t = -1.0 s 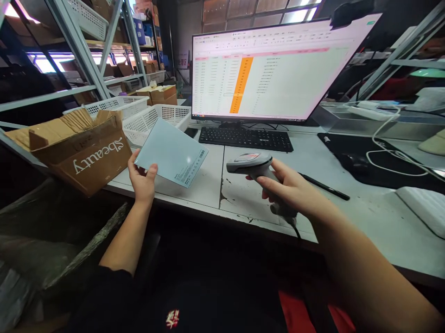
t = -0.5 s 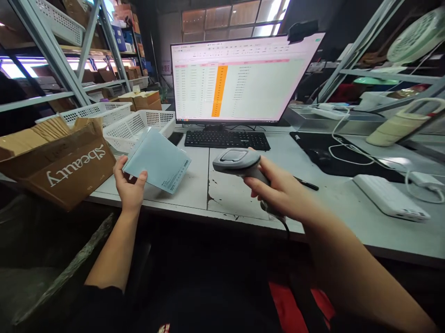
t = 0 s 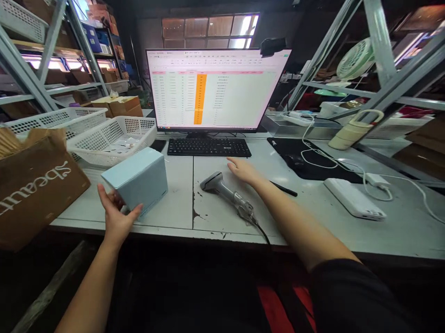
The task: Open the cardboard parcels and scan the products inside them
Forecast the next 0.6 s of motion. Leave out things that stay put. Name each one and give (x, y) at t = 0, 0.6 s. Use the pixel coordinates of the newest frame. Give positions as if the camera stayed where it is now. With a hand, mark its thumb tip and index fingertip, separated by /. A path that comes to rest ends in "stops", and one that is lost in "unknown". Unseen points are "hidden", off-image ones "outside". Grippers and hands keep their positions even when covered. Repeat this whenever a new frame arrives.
left hand: (141, 204)/(96, 181) (144, 204)/(119, 190)
right hand: (228, 165)/(225, 161) (228, 152)/(227, 145)

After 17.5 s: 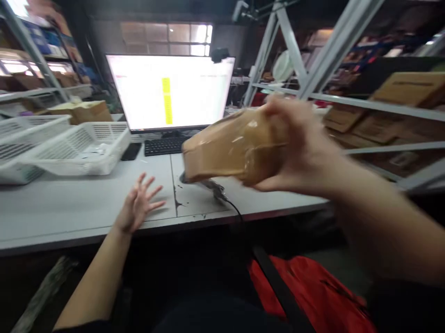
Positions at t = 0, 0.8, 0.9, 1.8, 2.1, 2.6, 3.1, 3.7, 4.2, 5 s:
taped brown cardboard parcel: hidden (114, 166) (111, 167) (131, 190) (125, 195) (131, 193) (134, 189) (138, 184) (129, 187) (129, 187)
black pen-style utility knife: hidden (242, 168) (242, 168) (242, 168) (242, 168) hidden hidden (189, 170) (172, 180) (137, 202)
left hand: (136, 183)/(150, 171) (106, 183)/(68, 162) (108, 183)/(65, 164) (99, 208)/(107, 194) (90, 211)/(97, 198) (96, 209)/(101, 201) unknown

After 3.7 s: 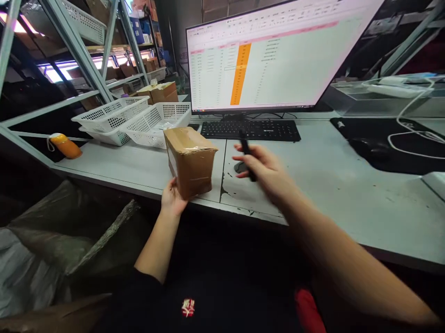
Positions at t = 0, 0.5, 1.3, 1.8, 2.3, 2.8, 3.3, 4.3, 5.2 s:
taped brown cardboard parcel: (190, 162) (184, 162) (184, 162) (181, 161) (182, 163) (182, 162) (185, 161) (199, 176) (196, 177)
black pen-style utility knife: (248, 158) (224, 165) (188, 176) (186, 176) (205, 170) (201, 170) (227, 172) (217, 157) (207, 196)
left hand: (177, 178)/(181, 171) (186, 175)/(186, 160) (183, 176)/(187, 158) (181, 176)/(186, 159) (182, 176)/(189, 165) (180, 175)/(185, 163) (173, 170)/(173, 157) (202, 198)/(196, 173) (199, 193)/(197, 180)

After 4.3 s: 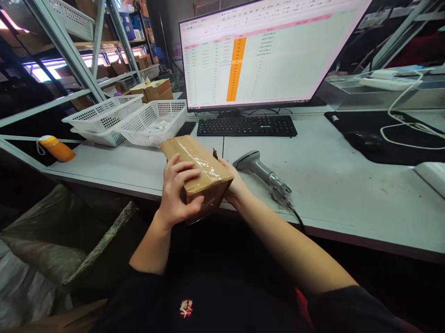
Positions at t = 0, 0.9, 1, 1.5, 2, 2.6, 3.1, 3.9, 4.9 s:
taped brown cardboard parcel: (198, 175) (196, 176) (196, 176) (194, 177) (192, 177) (205, 178) (203, 180) (198, 182) (213, 178)
black pen-style utility knife: (216, 154) (209, 195) (208, 194) (230, 183) (243, 198) (250, 180) (250, 173) (223, 163) (285, 180)
left hand: (202, 198)/(196, 172) (200, 192)/(196, 179) (200, 192)/(196, 179) (193, 196)/(192, 181) (170, 177)/(162, 161) (182, 195)/(183, 182) (187, 214)/(191, 202) (178, 179)/(185, 148) (199, 195)/(192, 182)
right hand: (209, 159)/(205, 158) (227, 201)/(212, 195) (226, 199)/(212, 193) (245, 188)/(233, 181) (239, 191)/(229, 192) (252, 169)/(243, 169) (220, 186)/(204, 186) (222, 167)/(220, 164) (251, 171)/(241, 169)

